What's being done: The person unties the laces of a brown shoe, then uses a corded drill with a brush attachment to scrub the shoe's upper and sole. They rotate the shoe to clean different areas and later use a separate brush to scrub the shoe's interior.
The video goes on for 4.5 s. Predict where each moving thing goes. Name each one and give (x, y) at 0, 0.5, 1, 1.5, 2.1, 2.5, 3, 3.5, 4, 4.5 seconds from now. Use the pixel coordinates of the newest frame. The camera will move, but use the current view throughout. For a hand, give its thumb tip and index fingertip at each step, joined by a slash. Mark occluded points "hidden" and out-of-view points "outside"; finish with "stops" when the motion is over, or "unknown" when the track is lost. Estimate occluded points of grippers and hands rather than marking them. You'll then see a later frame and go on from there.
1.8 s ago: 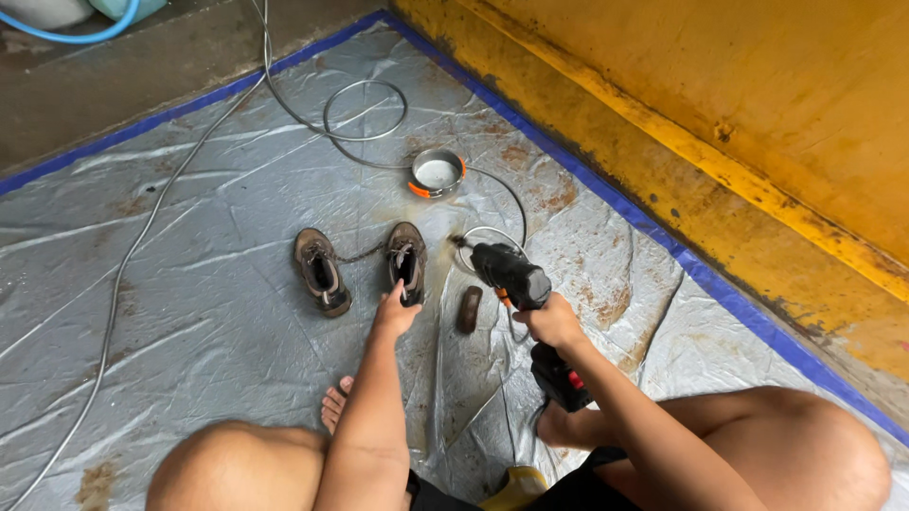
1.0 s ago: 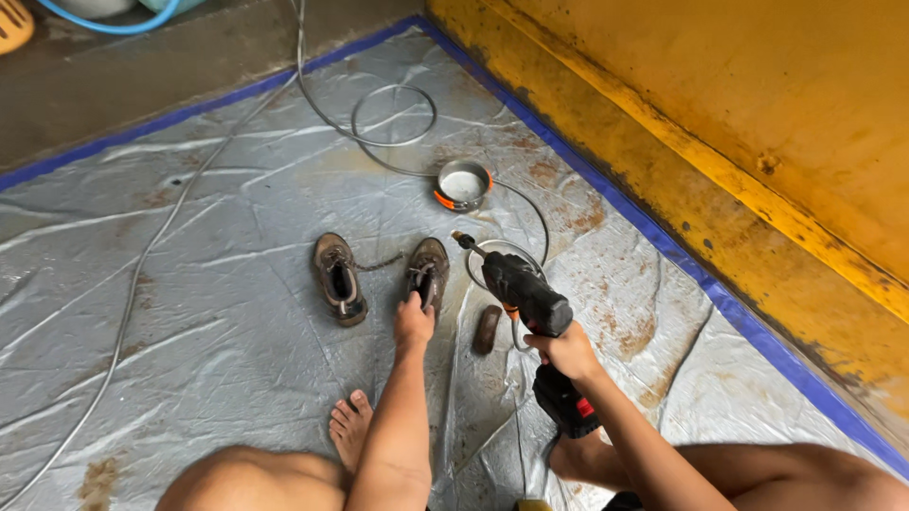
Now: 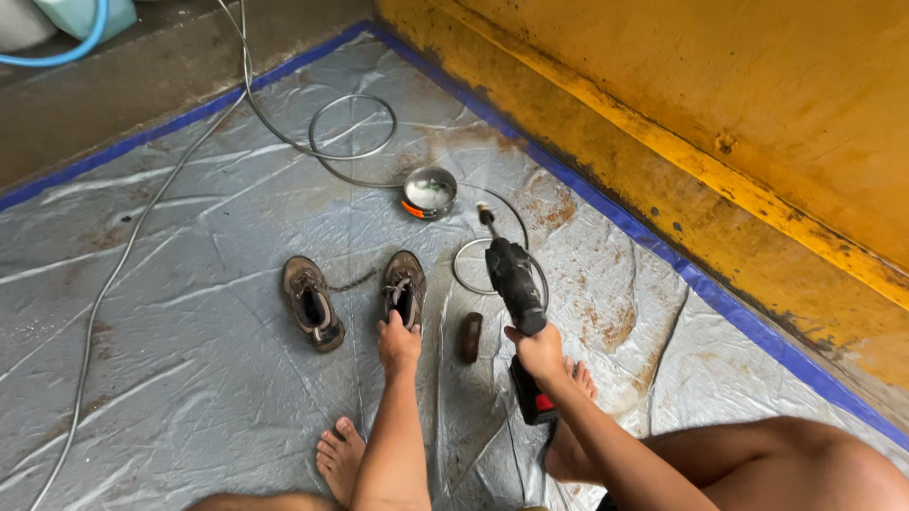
black cordless pressure washer gun: (521, 295) (498, 275) (481, 256) (553, 235) (574, 262) (496, 269) (435, 270) (449, 277) (425, 311) (399, 323)
brown lace-up shoe: (403, 290) (401, 289) (399, 288) (368, 277) (377, 286) (387, 294) stops
brown wooden scrub brush: (470, 338) (470, 338) (470, 338) (470, 338) (470, 338) (470, 338) (470, 338) (466, 330) (482, 368) (487, 385)
left hand: (415, 326)/(400, 320) (416, 325)/(398, 317) (414, 323)/(401, 317) (379, 306)/(366, 306) (385, 312)/(373, 314) (396, 320)/(384, 322) (411, 324)/(398, 326) (478, 349)/(451, 329) (486, 387)/(475, 370) (487, 402)/(480, 387)
right hand: (507, 329)/(515, 323) (488, 310)/(494, 308) (472, 287)/(479, 288) (559, 264)/(576, 262) (596, 290)/(594, 279) (516, 281)/(521, 269) (461, 270)/(464, 257) (476, 280)/(485, 265) (452, 297)/(463, 289) (439, 324)/(447, 322)

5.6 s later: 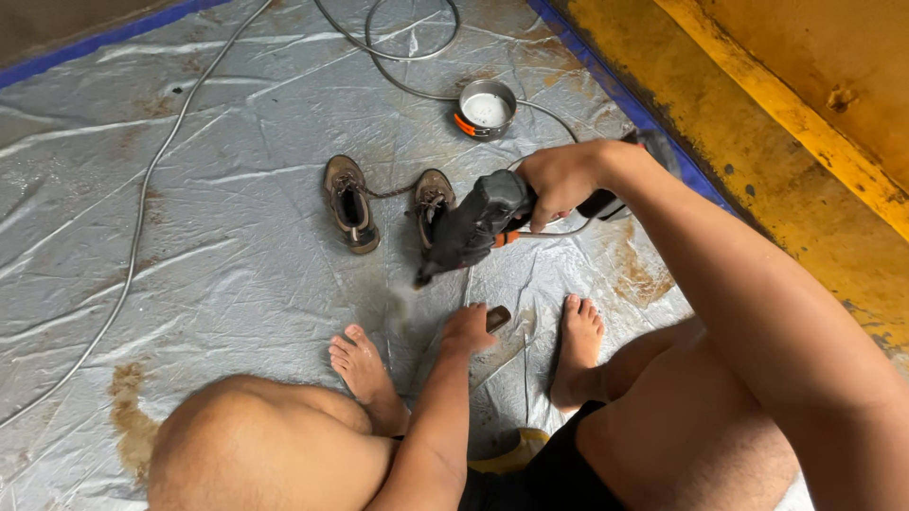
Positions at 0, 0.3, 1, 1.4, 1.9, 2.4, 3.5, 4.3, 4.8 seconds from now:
black cordless pressure washer gun: (497, 206) (501, 196) (503, 196) (530, 171) (568, 215) (573, 235) (585, 245) stops
brown wooden scrub brush: (494, 319) (484, 309) (444, 289) (423, 278) (417, 223) (419, 217) (407, 222) (423, 161) (416, 165)
metal pot with orange handles: (486, 109) (486, 109) (486, 109) (486, 109) (486, 109) (486, 109) (486, 109) (488, 106) (487, 138)
left hand: (492, 339)/(483, 318) (485, 325)/(472, 304) (443, 304)/(429, 288) (438, 286)/(414, 280) (429, 230)/(403, 229) (430, 241)/(400, 238) (434, 240)/(399, 240) (435, 201)/(418, 198) (432, 203)/(419, 205)
right hand: (530, 228)/(541, 217) (530, 224)/(548, 211) (528, 227)/(542, 213) (548, 207)/(565, 196) (551, 228)/(558, 238) (561, 236)/(556, 238) (444, 245)/(449, 234) (475, 162)/(499, 124) (477, 169)/(489, 175)

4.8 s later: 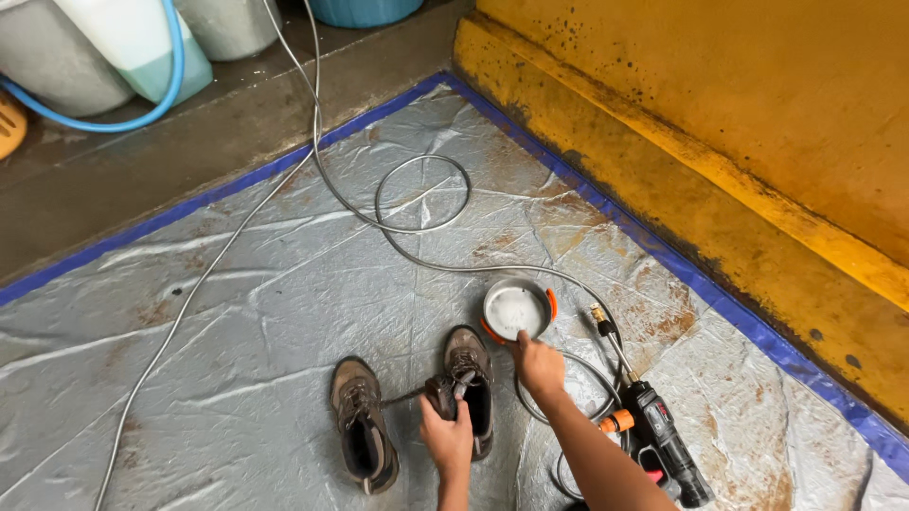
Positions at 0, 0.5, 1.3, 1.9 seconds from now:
brown wooden scrub brush: (440, 396) (425, 452) (439, 442) (499, 431)
metal pot with orange handles: (516, 311) (511, 376) (528, 412) (532, 407)
left hand: (457, 396)/(441, 396) (446, 448)/(425, 445) (428, 437)/(438, 435) (490, 436)/(478, 431)
right hand: (506, 342)/(520, 344) (514, 413)/(521, 411) (521, 447)/(527, 422) (489, 462)/(498, 418)

